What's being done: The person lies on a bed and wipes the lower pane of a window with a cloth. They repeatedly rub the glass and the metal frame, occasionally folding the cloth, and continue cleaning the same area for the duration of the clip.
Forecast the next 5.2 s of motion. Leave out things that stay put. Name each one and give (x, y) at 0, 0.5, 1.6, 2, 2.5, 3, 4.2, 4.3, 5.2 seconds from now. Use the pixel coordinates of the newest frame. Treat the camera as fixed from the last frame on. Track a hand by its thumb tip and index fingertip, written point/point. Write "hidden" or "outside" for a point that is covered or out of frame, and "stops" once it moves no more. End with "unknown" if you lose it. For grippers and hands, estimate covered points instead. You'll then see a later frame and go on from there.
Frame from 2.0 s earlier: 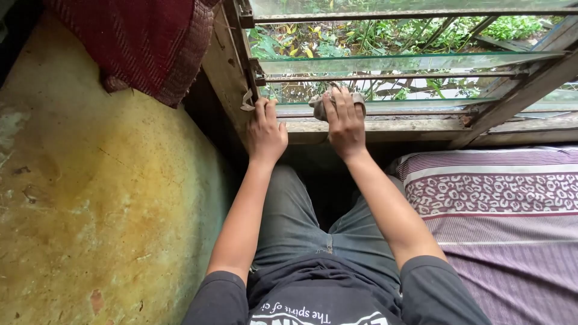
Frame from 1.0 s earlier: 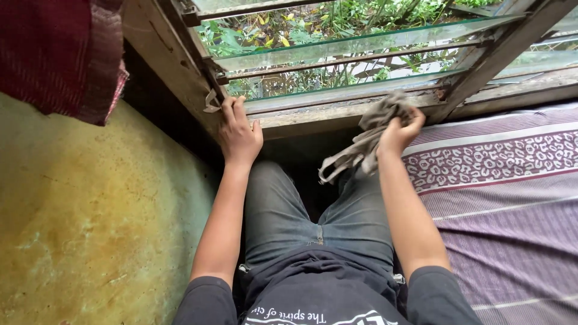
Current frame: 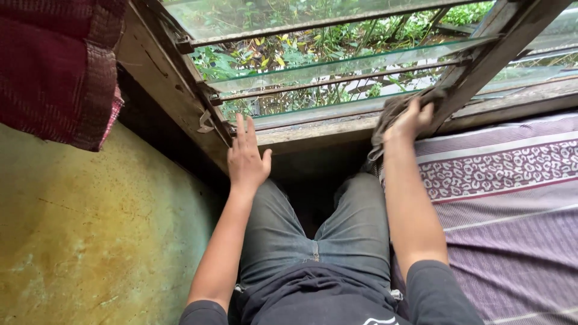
grey cleaning cloth: (399, 112) (380, 123) (263, 147) (253, 129) (253, 133) (286, 127) (261, 136) (287, 134) (316, 147)
left hand: (268, 152)/(250, 119) (266, 153)/(250, 122) (254, 141)/(258, 146) (271, 115)/(271, 120) (251, 116)/(251, 124) (284, 104)/(285, 110) (277, 110)/(284, 120) (307, 108)/(313, 116) (317, 145)/(322, 139)
right hand: (419, 96)/(429, 94) (399, 105)/(412, 103) (308, 121)/(303, 115) (357, 109)/(366, 88) (357, 111)/(366, 89) (358, 111)/(367, 90) (359, 114)/(367, 93) (359, 115)/(367, 93) (308, 168)/(312, 158)

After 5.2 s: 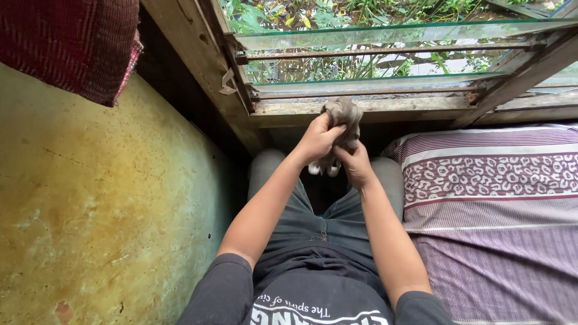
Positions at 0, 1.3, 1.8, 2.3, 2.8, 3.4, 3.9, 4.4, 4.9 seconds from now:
grey cleaning cloth: (341, 126) (436, 105) (386, 105) (406, 102) (433, 102) (406, 100) (401, 71) (431, 78) (386, 70)
left hand: (344, 125)/(350, 118) (314, 111)/(316, 75) (315, 112)/(314, 76) (314, 112)/(313, 76) (314, 113)/(313, 77) (315, 115)/(314, 78) (315, 114)/(314, 78) (316, 115)/(314, 77) (313, 113)/(312, 82)
right hand: (330, 148)/(335, 137) (448, 99)/(471, 106) (384, 99)/(398, 91) (406, 92)/(418, 92) (452, 97)/(454, 99) (408, 96)/(429, 85) (389, 77)/(408, 59) (422, 78)/(451, 62) (376, 77)/(391, 61)

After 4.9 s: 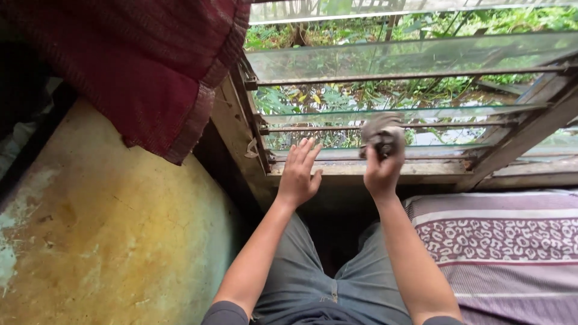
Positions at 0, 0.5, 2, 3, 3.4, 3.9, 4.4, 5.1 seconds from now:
grey cleaning cloth: (382, 136) (353, 139) (437, 108) (421, 109) (421, 113) (424, 112) (422, 111) (348, 119)
left hand: (323, 171)/(322, 145) (296, 142)/(284, 114) (299, 145)/(285, 113) stops
right hand: (374, 142)/(385, 130) (350, 145)/(362, 129) (435, 121)/(446, 114) (405, 108)/(424, 96) (407, 120)/(424, 104) (414, 111)/(423, 94) (419, 100)/(424, 102) (325, 113)/(333, 104)

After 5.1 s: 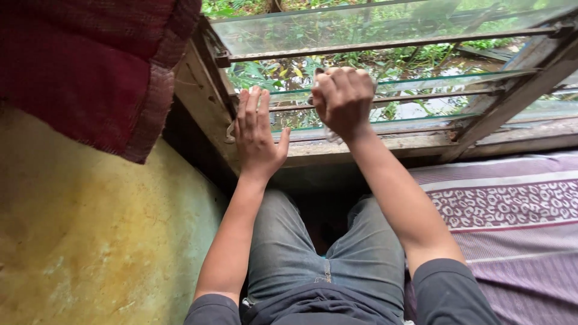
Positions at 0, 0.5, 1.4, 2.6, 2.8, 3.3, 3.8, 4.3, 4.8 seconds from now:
grey cleaning cloth: (338, 95) (301, 87) (463, 85) (299, 94) (337, 93) (452, 74) (503, 71) (476, 72) (459, 78)
right hand: (313, 88)/(320, 78) (297, 98)/(285, 84) (471, 75)/(470, 70) (296, 94)/(289, 83) (333, 91)/(327, 79) (444, 79)/(444, 61) (487, 93)/(494, 71) (448, 97)/(463, 68) (430, 89)/(467, 52)

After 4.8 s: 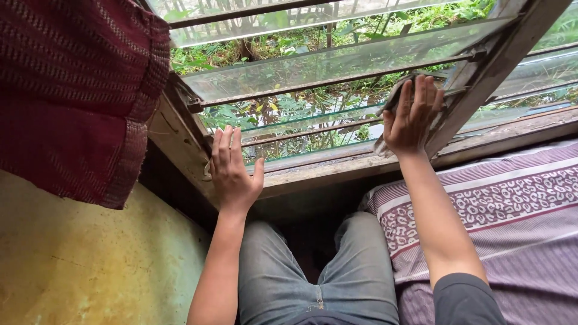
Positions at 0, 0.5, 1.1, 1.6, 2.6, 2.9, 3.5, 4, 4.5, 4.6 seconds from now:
grey cleaning cloth: (405, 101) (403, 103) (315, 115) (303, 122) (379, 105) (359, 109) (408, 101) (417, 109) (379, 115) (393, 111)
left hand: (262, 159)/(239, 130) (263, 158)/(240, 129) (262, 159)/(240, 129) (271, 160)/(248, 128) (318, 144)/(310, 108) (317, 146)/(311, 110) (317, 145)/(309, 110) stops
right hand: (383, 112)/(406, 79) (388, 110)/(396, 86) (303, 130)/(292, 113) (302, 129)/(290, 113) (363, 124)/(360, 101) (357, 121)/(349, 104) (392, 119)/(395, 97) (416, 104)/(427, 82) (363, 123)/(359, 104) (378, 118)/(382, 97)

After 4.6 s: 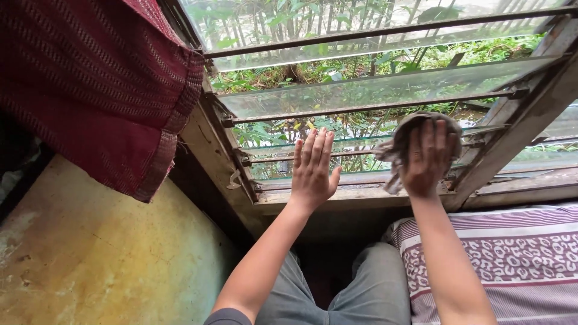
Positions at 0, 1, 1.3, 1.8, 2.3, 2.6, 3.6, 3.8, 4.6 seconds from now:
grey cleaning cloth: (423, 143) (384, 143) (374, 146) (363, 151) (468, 153) (462, 145) (485, 145) (483, 150) (369, 146)
left hand: (339, 169)/(332, 135) (340, 168)/(333, 134) (342, 167)/(334, 134) (340, 166)/(333, 134) (345, 170)/(337, 135) (346, 170)/(337, 134) (350, 171)/(339, 137) (352, 171)/(340, 138) (369, 180)/(381, 144)
right hand: (406, 148)/(412, 127) (378, 146)/(395, 117) (367, 151)/(379, 122) (365, 144)/(357, 131) (443, 137)/(447, 114) (445, 135)/(451, 112) (485, 134)/(480, 116) (470, 131)/(469, 114) (388, 156)/(396, 116)

